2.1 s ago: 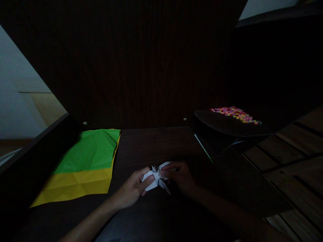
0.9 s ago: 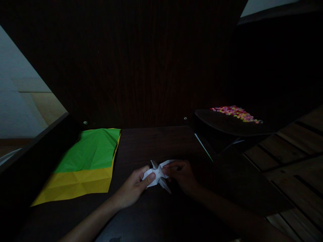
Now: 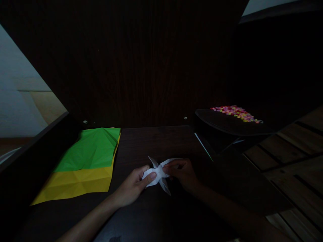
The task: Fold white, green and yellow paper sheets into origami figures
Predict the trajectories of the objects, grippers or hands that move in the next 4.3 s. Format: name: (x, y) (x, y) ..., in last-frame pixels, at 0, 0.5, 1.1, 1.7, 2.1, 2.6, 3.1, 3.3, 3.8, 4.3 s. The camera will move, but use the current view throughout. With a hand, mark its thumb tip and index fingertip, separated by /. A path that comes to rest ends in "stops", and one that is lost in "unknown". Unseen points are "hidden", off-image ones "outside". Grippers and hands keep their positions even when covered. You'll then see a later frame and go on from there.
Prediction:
white origami crane: (159, 173) (159, 172) (159, 171) (160, 171) (159, 167) (157, 164) (156, 163) (156, 164) (156, 164) (154, 167)
left hand: (159, 174)/(158, 179) (157, 173)/(154, 180) (156, 173)/(155, 180) (156, 173)/(155, 179) (155, 169)/(151, 178) (153, 168)/(152, 172) (149, 165)/(148, 168) (145, 163)/(145, 165) (141, 169)/(143, 156) (144, 170)/(144, 159)
right hand: (162, 171)/(165, 169) (163, 170)/(165, 169) (164, 169)/(165, 168) (164, 169)/(165, 168) (165, 163)/(165, 162) (168, 153)/(166, 148) (168, 159)/(167, 149) (170, 156)/(168, 149) (173, 152)/(173, 152) (159, 172)/(161, 170)

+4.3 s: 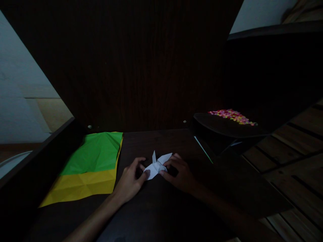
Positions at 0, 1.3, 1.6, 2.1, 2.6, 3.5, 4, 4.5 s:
white origami crane: (157, 167) (159, 161) (171, 150) (181, 133) (179, 131) (181, 131) stops
left hand: (148, 170)/(147, 160) (152, 167)/(149, 160) (146, 163)/(145, 159) (146, 165)/(145, 162) (145, 167)/(144, 163) (146, 167)/(147, 163) (136, 163)/(139, 156) (122, 154)/(113, 145)
right hand: (162, 172)/(163, 169) (169, 164)/(167, 163) (180, 147)/(178, 146) (189, 132)/(187, 132) (185, 130)/(183, 130) (188, 131)/(186, 131) (162, 164)/(158, 157) (162, 169)/(157, 156)

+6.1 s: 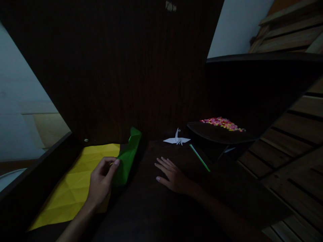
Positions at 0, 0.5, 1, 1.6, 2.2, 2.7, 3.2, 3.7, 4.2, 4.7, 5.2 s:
green paper sheet: (126, 158) (151, 183) (150, 181) (151, 178) (148, 179) (152, 186) (152, 180) (151, 179) (150, 179) (147, 178) (147, 178)
left hand: (120, 162)/(117, 164) (128, 170)/(127, 172) (121, 165)/(124, 161) (129, 168)/(126, 160) (126, 164)/(122, 159) (133, 178)/(139, 173) (137, 189)/(145, 185) (143, 199)/(148, 187) (144, 190)/(149, 176) (148, 193)/(151, 173) (149, 189)/(151, 171)
right hand: (158, 180)/(154, 164) (177, 147)/(164, 151) (167, 164)/(166, 156) (168, 161)/(169, 160) (167, 163)/(168, 161) (167, 163)/(165, 162) (168, 161)/(163, 162) (164, 168)/(161, 168) (161, 176)/(157, 169) (153, 186)/(148, 171) (151, 187)/(147, 171)

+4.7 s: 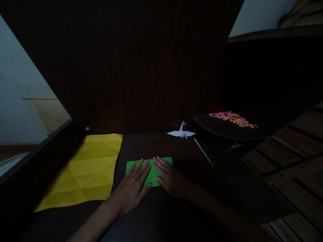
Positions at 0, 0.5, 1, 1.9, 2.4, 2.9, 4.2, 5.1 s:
left hand: (151, 187)/(154, 166) (152, 183)/(155, 164) (150, 179)/(152, 162) (146, 177)/(145, 160) (144, 176)/(144, 160) (146, 181)/(148, 163) (139, 168)/(142, 160) (142, 172)/(146, 160)
right hand: (157, 179)/(151, 164) (154, 180)/(150, 164) (153, 180)/(149, 163) (158, 175)/(156, 157) (160, 171)/(160, 154) unknown

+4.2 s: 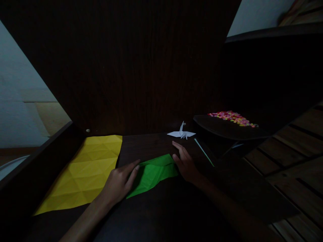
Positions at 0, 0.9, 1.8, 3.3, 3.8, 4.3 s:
green paper sheet: (153, 173) (150, 167) (151, 169) (146, 163) (143, 160) (144, 161)
left hand: (138, 169)/(142, 162) (141, 174)/(145, 161) (149, 191)/(154, 172) (148, 192)/(156, 174) (147, 186)/(152, 170) (147, 186)/(153, 173)
right hand: (174, 155)/(172, 143) (165, 166)/(166, 150) (168, 163)/(168, 149) (170, 163)/(164, 161) (171, 165)/(161, 160) (170, 162)/(162, 160)

